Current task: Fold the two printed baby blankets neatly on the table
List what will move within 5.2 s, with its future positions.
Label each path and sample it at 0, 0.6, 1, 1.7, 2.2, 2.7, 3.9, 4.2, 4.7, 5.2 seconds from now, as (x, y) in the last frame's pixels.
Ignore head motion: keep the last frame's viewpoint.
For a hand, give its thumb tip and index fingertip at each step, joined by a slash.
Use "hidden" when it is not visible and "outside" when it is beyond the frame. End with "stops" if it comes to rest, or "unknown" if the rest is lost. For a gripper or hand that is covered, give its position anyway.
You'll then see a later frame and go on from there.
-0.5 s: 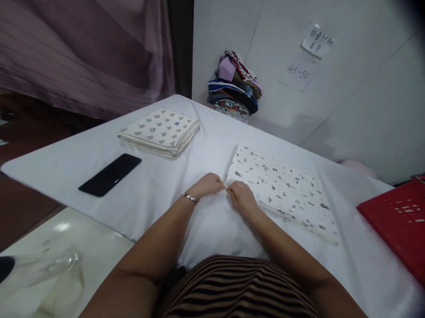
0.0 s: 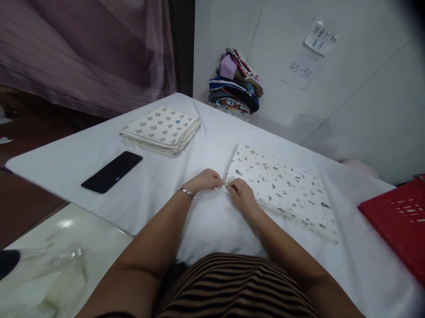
white baby blanket with small colorful prints: (280, 186) (278, 187) (279, 188) (279, 188) (280, 187) (281, 186) (278, 182) (277, 183) (269, 181) (268, 181)
left hand: (222, 185)/(220, 187) (220, 188)/(219, 190) (220, 189)/(220, 190) (223, 185)/(221, 187) (224, 189)/(220, 190) (220, 187)/(217, 190) (225, 180)/(221, 182) stops
right hand: (229, 187)/(228, 190) (227, 189)/(227, 190) (228, 188)/(227, 190) (231, 187)/(231, 190) (232, 187)/(232, 190) (228, 189)/(227, 191) (248, 204)/(247, 187) (265, 210)/(266, 193) (306, 207)/(310, 199) (304, 184)/(308, 177)

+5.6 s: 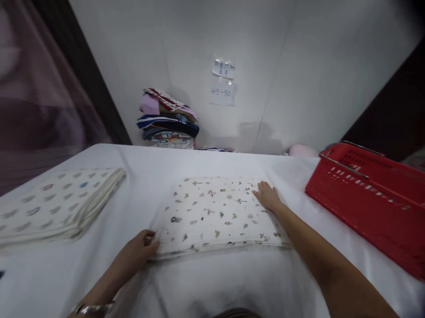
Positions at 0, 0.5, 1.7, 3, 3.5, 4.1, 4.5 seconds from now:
left hand: (157, 241)/(154, 238) (156, 246)/(158, 239) (155, 248)/(159, 234) (153, 242)/(154, 230) (156, 237)/(153, 228) (158, 235)/(154, 226) (158, 235)/(155, 225)
right hand: (254, 191)/(257, 184) (237, 187)/(241, 180) (184, 184)/(179, 184) (170, 201)/(172, 190) (167, 222)/(171, 203) (200, 237)/(199, 221) (292, 228)/(288, 227)

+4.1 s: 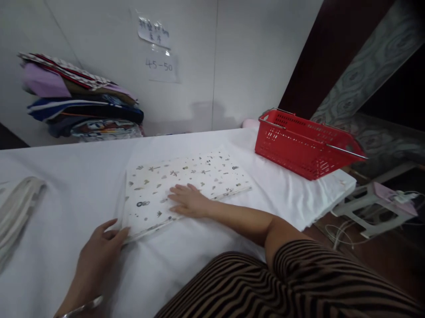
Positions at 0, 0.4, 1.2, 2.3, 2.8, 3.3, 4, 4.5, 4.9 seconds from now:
right hand: (174, 209)/(169, 198) (247, 178)/(245, 179) (246, 184)/(249, 186) (246, 186)/(247, 184) (248, 186)/(248, 182) (229, 194)/(226, 193) (211, 205)/(207, 202) (210, 201)/(207, 200) (210, 204)/(207, 204)

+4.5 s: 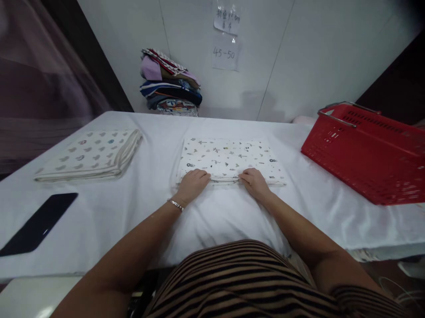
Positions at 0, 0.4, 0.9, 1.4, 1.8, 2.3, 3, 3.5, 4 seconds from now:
left hand: (209, 180)/(209, 180) (207, 183)/(208, 183) (207, 183)/(208, 184) (208, 185)/(208, 183) (213, 185)/(211, 182) (228, 185)/(229, 179) (210, 185)/(216, 181) (186, 187)/(196, 181) (184, 164)/(184, 160)
right hand: (240, 179)/(237, 178) (239, 182)/(237, 182) (240, 181)/(236, 181) (242, 181)/(235, 179) (243, 180)/(237, 177) (243, 180)/(237, 177) (241, 184)/(236, 182) (239, 185)/(234, 184) (234, 185)/(229, 174)

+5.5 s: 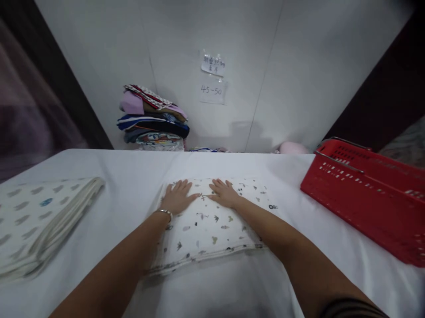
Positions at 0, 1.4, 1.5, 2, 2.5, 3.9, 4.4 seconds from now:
white baby blanket with small colorful prints: (212, 216) (212, 216) (212, 216) (212, 216) (212, 216) (223, 243) (219, 240)
left hand: (198, 194)/(191, 184) (197, 196)/(190, 185) (191, 198)/(185, 186) (187, 199)/(182, 187) (187, 207)/(183, 193) (138, 290)/(147, 268) (141, 292)/(149, 264)
right hand: (209, 196)/(209, 185) (220, 194)/(219, 183) (227, 192)/(226, 182) (240, 189)/(241, 181) (248, 202)/(248, 190) (174, 269)/(172, 267) (168, 269)/(168, 271)

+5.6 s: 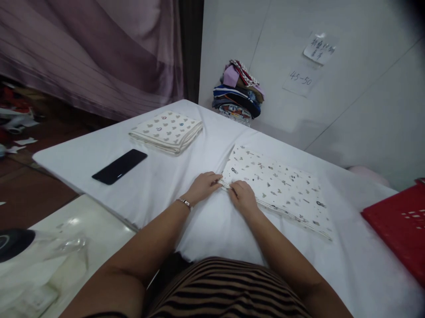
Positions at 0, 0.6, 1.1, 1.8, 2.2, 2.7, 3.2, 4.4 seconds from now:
left hand: (221, 185)/(223, 179) (219, 185)/(215, 185) (218, 183)/(216, 183) (224, 183)/(220, 179) stops
right hand: (230, 189)/(228, 188) (229, 189)/(227, 188) (228, 188)/(226, 185) (227, 184)/(225, 182) (225, 186)/(224, 186) (224, 182)/(223, 182) (223, 182)/(221, 183) (273, 206)/(268, 204)

